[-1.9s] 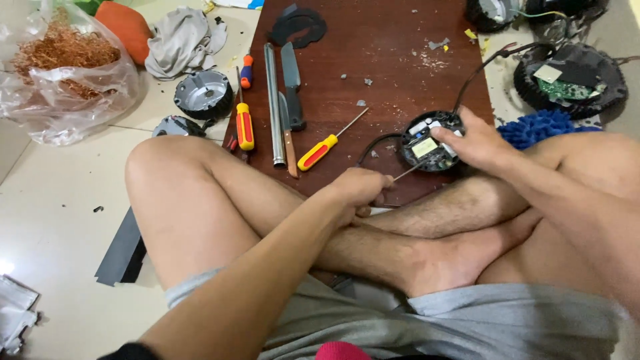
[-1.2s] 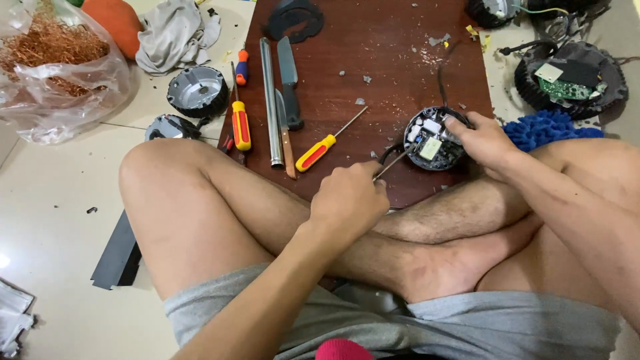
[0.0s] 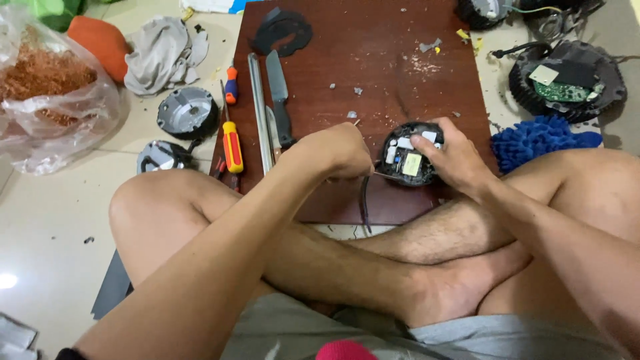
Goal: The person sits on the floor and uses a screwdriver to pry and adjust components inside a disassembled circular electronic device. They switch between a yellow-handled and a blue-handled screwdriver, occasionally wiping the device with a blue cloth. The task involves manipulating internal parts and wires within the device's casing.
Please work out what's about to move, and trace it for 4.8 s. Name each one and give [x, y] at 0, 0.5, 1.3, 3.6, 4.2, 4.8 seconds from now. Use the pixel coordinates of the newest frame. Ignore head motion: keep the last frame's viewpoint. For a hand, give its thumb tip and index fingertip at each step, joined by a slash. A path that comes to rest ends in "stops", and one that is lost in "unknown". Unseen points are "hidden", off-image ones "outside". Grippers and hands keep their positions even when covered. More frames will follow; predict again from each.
round black device with circuit board and wires: [413, 154] [414, 152] [418, 157] [293, 132] [307, 136] [300, 138]
blue-handled long screwdriver: [376, 173] [372, 188] [364, 180] [279, 188] [288, 192] [287, 194]
blue microfiber mitt: [540, 140] [540, 140] [540, 140] [551, 100] [407, 105] [365, 108]
left hand: [355, 168]/[354, 176] [348, 200]/[358, 201] [346, 189]/[360, 181] [271, 142]/[280, 139] [286, 142]/[294, 146] [280, 134]/[290, 156]
right hand: [411, 138]/[423, 127] [411, 134]/[426, 125] [413, 142]/[427, 133] [576, 72]/[596, 53] [434, 99]/[421, 90] [369, 114]/[347, 107]

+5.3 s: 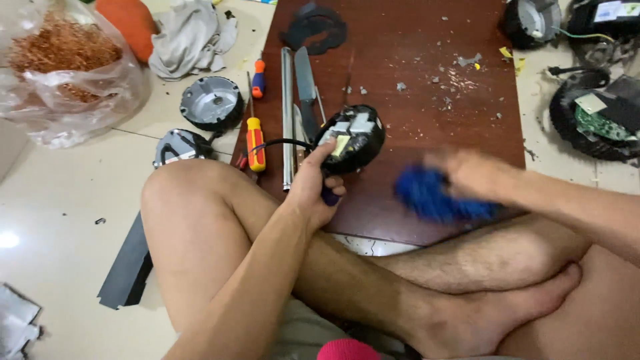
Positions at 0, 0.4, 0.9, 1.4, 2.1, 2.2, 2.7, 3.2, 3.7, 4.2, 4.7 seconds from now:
round black device with circuit board and wires: [351, 138] [333, 131] [337, 142] [355, 149] [351, 144] [365, 147] [460, 177] [469, 166] [463, 172] stops
blue-handled long screwdriver: [329, 192] [322, 187] [319, 197] [328, 200] [327, 194] [334, 192] [375, 198] [422, 205] [428, 199] [433, 193] [410, 202]
blue microfiber mitt: [438, 195] [375, 165] [428, 75] [515, 57] [554, 63] [552, 98] [564, 101] stops
left hand: [332, 134]/[331, 152] [312, 139]/[322, 141] [315, 149]/[323, 150] [330, 151]/[339, 157] [330, 143]/[329, 152] [346, 145]/[341, 154] [404, 183]/[391, 178] [404, 226]/[414, 221] [419, 202]/[416, 209] [435, 233]/[425, 204] [395, 214]/[409, 208]
right hand: [442, 191]/[427, 164] [404, 171]/[395, 157] [449, 98]/[438, 71] [525, 78]/[540, 51] [558, 88]/[587, 57] [549, 136]/[585, 90] [468, 158]/[481, 148] [456, 151]/[489, 137] [460, 156]/[477, 149] [464, 153]/[483, 149] [459, 155]/[475, 147]

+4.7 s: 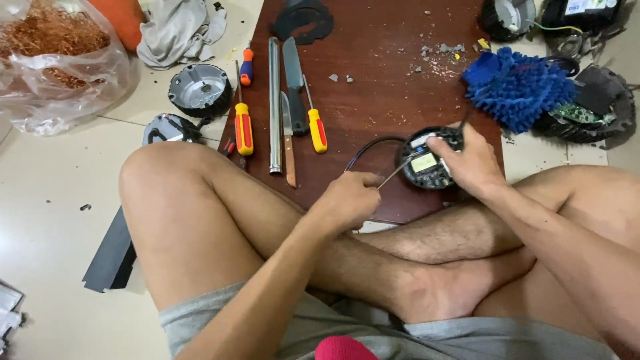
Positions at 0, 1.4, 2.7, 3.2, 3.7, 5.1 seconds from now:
round black device with circuit board and wires: [432, 157] [426, 156] [426, 160] [430, 160] [430, 148] [437, 143]
blue-handled long screwdriver: [383, 184] [391, 196] [394, 200] hidden hidden hidden
left hand: [369, 195]/[383, 190] [386, 209]/[390, 197] [382, 210]/[391, 200] [413, 213]/[413, 213] [451, 190]/[438, 203] [436, 169]/[438, 180]
right hand: [428, 142]/[442, 135] [439, 131]/[455, 138] [424, 130]/[434, 135] [428, 129]/[440, 136] [449, 119]/[491, 126] [432, 144]/[442, 139]

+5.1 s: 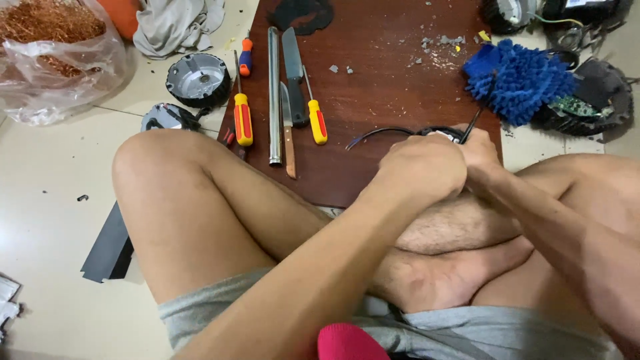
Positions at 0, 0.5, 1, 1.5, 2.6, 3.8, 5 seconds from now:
round black device with circuit board and wires: [440, 137] [436, 154] [435, 152] [442, 147] [443, 151] [450, 151] [452, 147]
blue-handled long screwdriver: hidden hidden [384, 210] [402, 207] [398, 198] [397, 216] [374, 137]
left hand: [442, 161]/[443, 173] [419, 213]/[413, 206] [374, 199]/[385, 193] [412, 230]/[407, 201] [394, 191]/[394, 188] [396, 206]/[402, 201] [280, 129]/[270, 123]
right hand: [435, 138]/[445, 133] [446, 131]/[473, 134] [435, 132]/[445, 125] [445, 125]/[458, 120] [450, 130]/[462, 126] [462, 133]/[492, 129] [456, 130]/[482, 131]

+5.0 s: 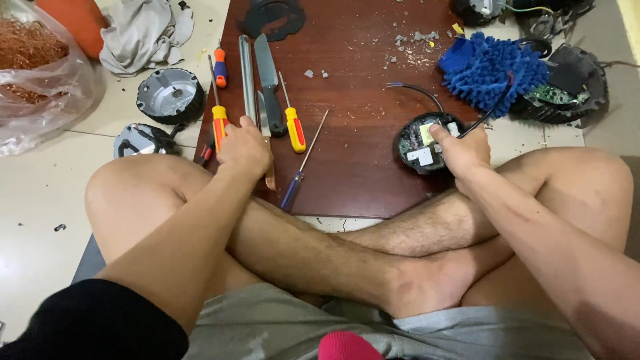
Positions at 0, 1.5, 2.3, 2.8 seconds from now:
round black device with circuit board and wires: [429, 143] [417, 155] [410, 162] [414, 157]
red and black pliers: [208, 153] [332, 155] [371, 186] [377, 216]
left hand: [256, 137]/[246, 131] [306, 169]/[307, 156] [366, 186]/[351, 177] [400, 200]/[395, 211]
right hand: [431, 126]/[458, 125] [412, 139]/[425, 128] [406, 146]/[419, 129] [411, 139]/[426, 123]

